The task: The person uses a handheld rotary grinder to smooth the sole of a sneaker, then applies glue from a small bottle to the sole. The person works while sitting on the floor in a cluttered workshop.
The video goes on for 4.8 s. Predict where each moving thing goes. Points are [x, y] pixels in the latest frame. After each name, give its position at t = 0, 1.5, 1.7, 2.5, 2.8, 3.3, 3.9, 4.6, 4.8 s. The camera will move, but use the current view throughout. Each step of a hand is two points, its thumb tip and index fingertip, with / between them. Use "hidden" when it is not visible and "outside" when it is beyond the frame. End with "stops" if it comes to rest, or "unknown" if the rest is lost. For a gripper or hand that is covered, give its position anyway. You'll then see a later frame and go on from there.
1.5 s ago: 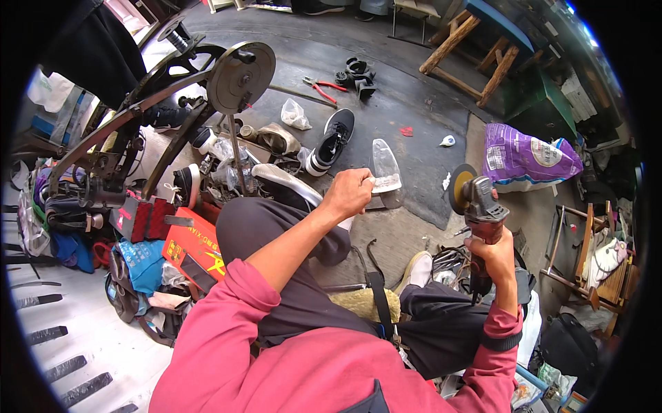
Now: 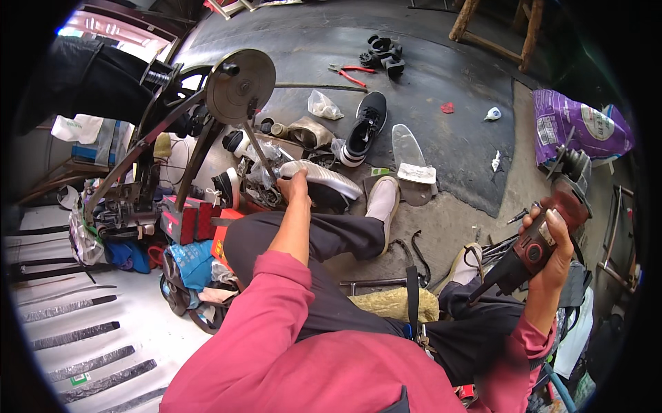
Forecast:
red and black angle grinder: [550, 225] [547, 240] [546, 241] [550, 248] [550, 247] [485, 272] [492, 283] [512, 275] [496, 285]
black sneaker with white ribbed sole: [364, 129] [369, 121] [370, 124] [330, 109] [360, 200] [356, 314] [378, 293] [379, 179] [392, 184]
left hand: [302, 165]/[286, 173] [359, 157]/[369, 145] [366, 164]/[367, 149] [277, 137]/[304, 129] [303, 185]/[328, 197] [339, 260]/[351, 278] [307, 257]/[343, 239] [324, 110]/[362, 110] [350, 114]/[383, 119]
right hand: [554, 215]/[543, 199] [546, 237]/[540, 219] [546, 241]/[539, 223] [541, 252]/[542, 226] [532, 259]/[537, 231] [477, 281]/[474, 253] [485, 291]/[486, 264] [493, 309]/[501, 279] [484, 311]/[492, 279]

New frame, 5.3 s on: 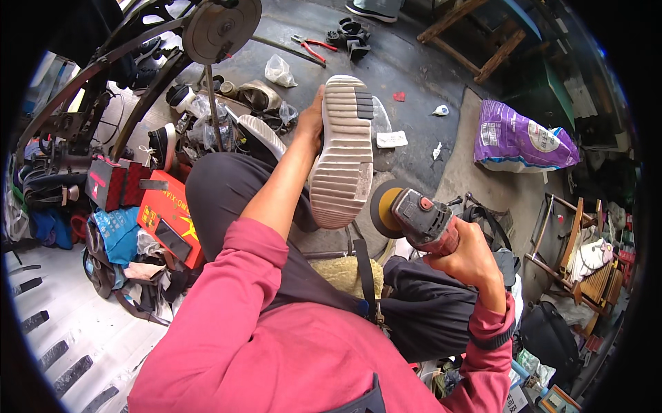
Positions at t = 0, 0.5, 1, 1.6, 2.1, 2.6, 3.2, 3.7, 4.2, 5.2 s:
red and black angle grinder: [432, 229] [420, 206] [417, 205] [418, 203] [420, 203] [418, 203] [415, 207] [412, 208] [412, 208] [412, 227]
left hand: [319, 84]/[340, 93] [325, 81]/[339, 104] [326, 81]/[341, 103] [326, 80]/[341, 100] [321, 83]/[339, 100] [317, 90]/[332, 100] [318, 100]/[330, 101] [318, 102]/[330, 102] [320, 104]/[332, 104] [321, 89]/[338, 99]
right hand: [430, 258]/[435, 234] [425, 239]/[432, 217] [420, 241]/[427, 219] [422, 239]/[425, 215] [421, 240]/[425, 219] [417, 240]/[420, 223] [413, 245]/[416, 232] [408, 245]/[411, 233] [406, 242]/[407, 229] [418, 256]/[423, 233]

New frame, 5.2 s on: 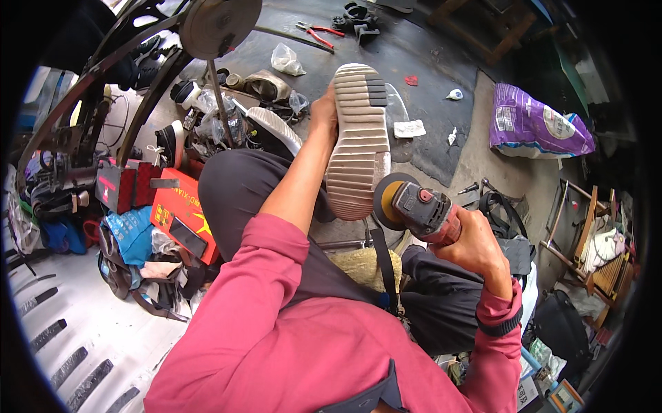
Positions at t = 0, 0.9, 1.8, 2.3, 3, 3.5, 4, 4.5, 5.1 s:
red and black angle grinder: [432, 218] [435, 210] [434, 194] [433, 192] [434, 204] [431, 196] [430, 195] [430, 196] [431, 216]
left hand: [332, 76]/[350, 86] [338, 74]/[353, 94] stops
right hand: [438, 248]/[443, 224] [451, 234]/[452, 210] [459, 219]/[462, 197] [456, 222]/[457, 197] [455, 230]/[458, 205] [460, 215]/[461, 194] [460, 215]/[460, 193] [458, 221]/[460, 197] [451, 244]/[452, 218]

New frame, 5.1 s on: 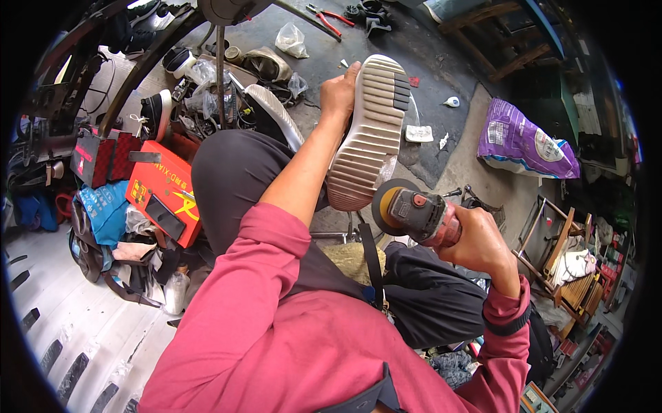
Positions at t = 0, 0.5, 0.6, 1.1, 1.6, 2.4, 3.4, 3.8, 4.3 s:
red and black angle grinder: [428, 219] [420, 224] [421, 221] [431, 200] [434, 202] [440, 207] [438, 199] [436, 196] [439, 202]
right hand: [446, 248]/[448, 223] [435, 253]/[440, 230] [436, 251]/[441, 229] [441, 235]/[445, 211] [442, 239]/[447, 216] [451, 230]/[459, 213] [446, 225]/[458, 209] [445, 221]/[458, 207] [444, 232]/[456, 213]

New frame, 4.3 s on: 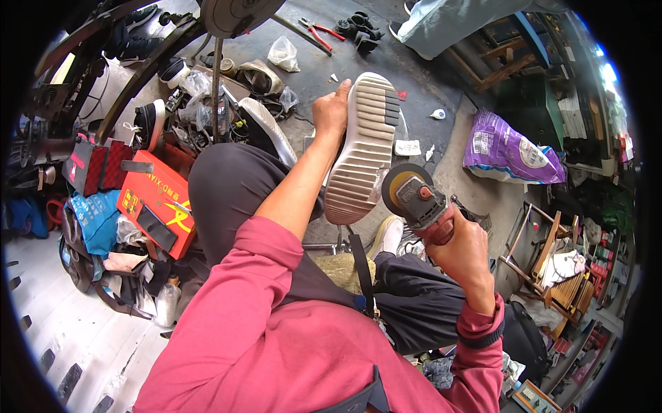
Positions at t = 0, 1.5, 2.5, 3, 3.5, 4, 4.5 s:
red and black angle grinder: [427, 212] [421, 205] [428, 212] [429, 225] [428, 222] [428, 225] [425, 230]
right hand: [432, 239]/[443, 222] [428, 244]/[431, 222] [427, 245]/[431, 230] [435, 248]/[440, 230] [438, 244]/[447, 225] [440, 243]/[450, 227] [427, 259]/[433, 238]

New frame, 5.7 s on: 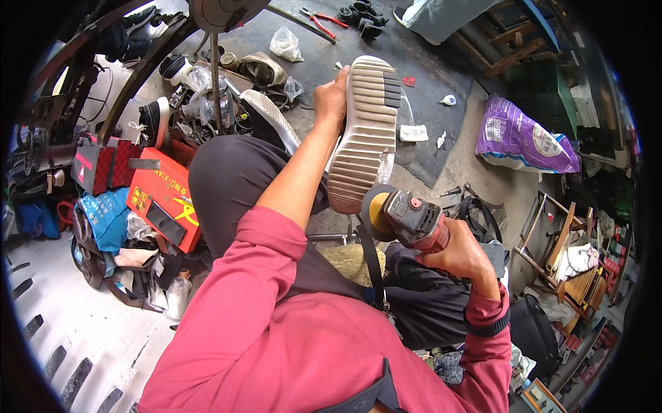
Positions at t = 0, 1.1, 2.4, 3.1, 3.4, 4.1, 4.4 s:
red and black angle grinder: [420, 225] [424, 232] [427, 200] [428, 220] [447, 217] [495, 231] [498, 234]
black sneaker with white ribbed sole: [364, 134] [358, 140] [353, 140] [353, 140] [351, 140] [326, 143] [375, 165]
left hand: [345, 65]/[355, 83] [336, 77]/[351, 85] [336, 83]/[353, 90] [336, 85]/[353, 91] [330, 81]/[348, 88] [299, 108]/[296, 109] [349, 149]/[349, 143]
right hand: [421, 261]/[425, 237] [419, 266]/[418, 246] [423, 238]/[427, 228] [425, 251]/[427, 238] [438, 252]/[439, 228] [491, 229]/[485, 219] [502, 228]/[492, 218]

